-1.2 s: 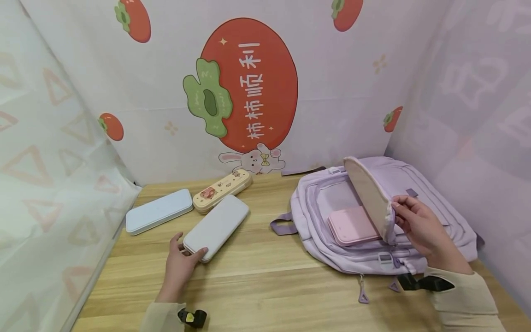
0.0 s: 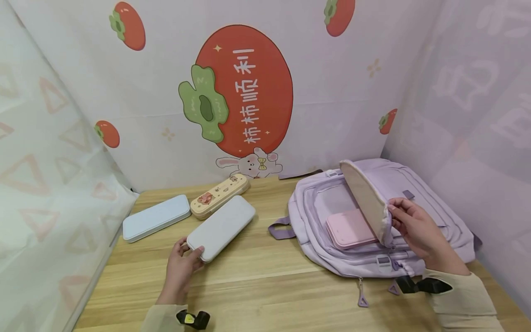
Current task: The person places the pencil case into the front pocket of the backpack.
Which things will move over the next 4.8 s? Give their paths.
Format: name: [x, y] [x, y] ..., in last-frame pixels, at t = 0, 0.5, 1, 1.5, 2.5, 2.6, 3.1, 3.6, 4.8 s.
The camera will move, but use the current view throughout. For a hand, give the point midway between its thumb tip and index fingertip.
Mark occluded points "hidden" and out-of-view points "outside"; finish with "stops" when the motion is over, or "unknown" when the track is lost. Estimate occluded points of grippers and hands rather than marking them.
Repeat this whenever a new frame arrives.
light gray pencil case: [222, 228] [224, 225] [228, 223] [232, 220] [242, 215] [243, 215] [250, 213] [256, 210] [270, 206]
left hand: [194, 244] [195, 240] [197, 238] [200, 233] [210, 225] [211, 224] [218, 223] [224, 218] [239, 211]

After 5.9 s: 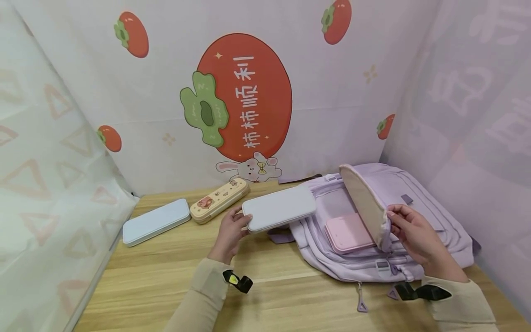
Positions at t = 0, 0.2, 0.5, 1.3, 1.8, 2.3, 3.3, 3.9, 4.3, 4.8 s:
light gray pencil case: [279, 208] [282, 208] [286, 207] [293, 207] [300, 207] [305, 208] [311, 210] [318, 209] [323, 207] [327, 205]
left hand: [248, 211] [251, 210] [254, 208] [262, 206] [269, 206] [274, 207] [282, 208] [289, 208] [295, 206] [299, 205]

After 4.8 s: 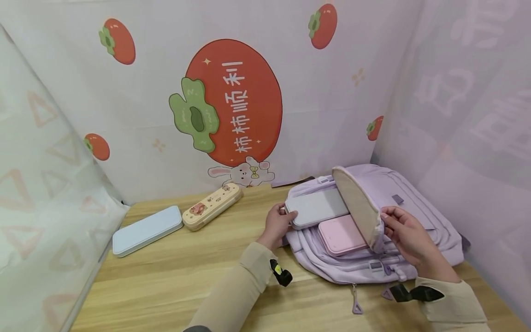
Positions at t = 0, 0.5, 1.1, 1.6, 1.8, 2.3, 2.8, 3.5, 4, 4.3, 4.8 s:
left hand: [292, 208] [298, 206] [301, 206] [305, 205] [307, 206] [309, 207] [313, 211] [301, 208] [287, 205] [278, 206] [256, 207]

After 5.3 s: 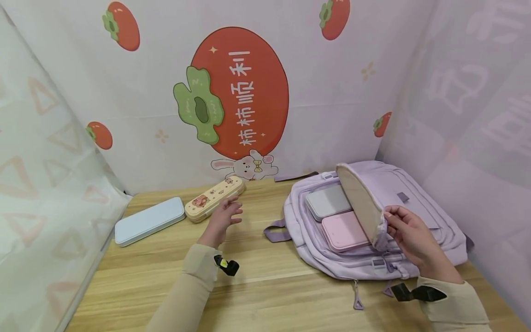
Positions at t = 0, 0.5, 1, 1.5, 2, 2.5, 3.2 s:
left hand: [238, 201] [220, 202] [206, 201] [187, 202] [171, 207] [154, 210] [129, 214]

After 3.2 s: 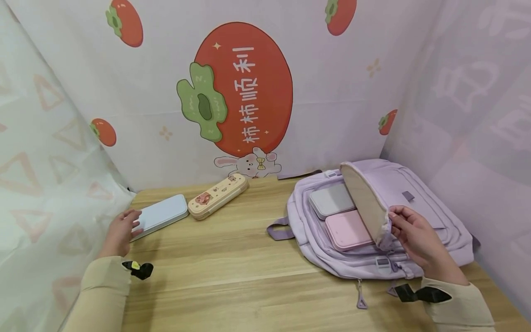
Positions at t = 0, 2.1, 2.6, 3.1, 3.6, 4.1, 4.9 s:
light blue pencil case: [155, 217] [157, 219] [154, 221] [150, 222] [147, 223] [147, 219] [158, 214]
left hand: [133, 211] [128, 223] [125, 229] [117, 232] [110, 233] [114, 229] [119, 222]

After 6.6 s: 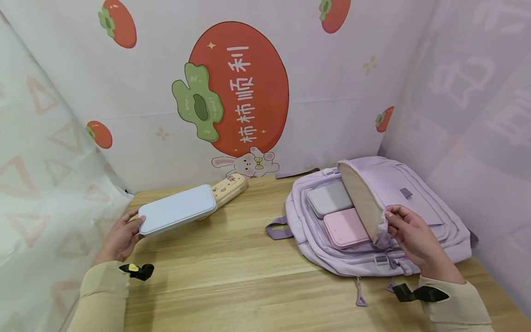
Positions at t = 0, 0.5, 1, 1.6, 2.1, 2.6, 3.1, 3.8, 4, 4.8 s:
light blue pencil case: [178, 209] [183, 208] [190, 206] [195, 205] [201, 205] [208, 204] [213, 204] [219, 205] [221, 205] [227, 204]
left hand: [143, 213] [147, 210] [154, 206] [159, 205] [166, 203] [172, 203] [177, 202] [183, 202] [185, 202] [192, 202]

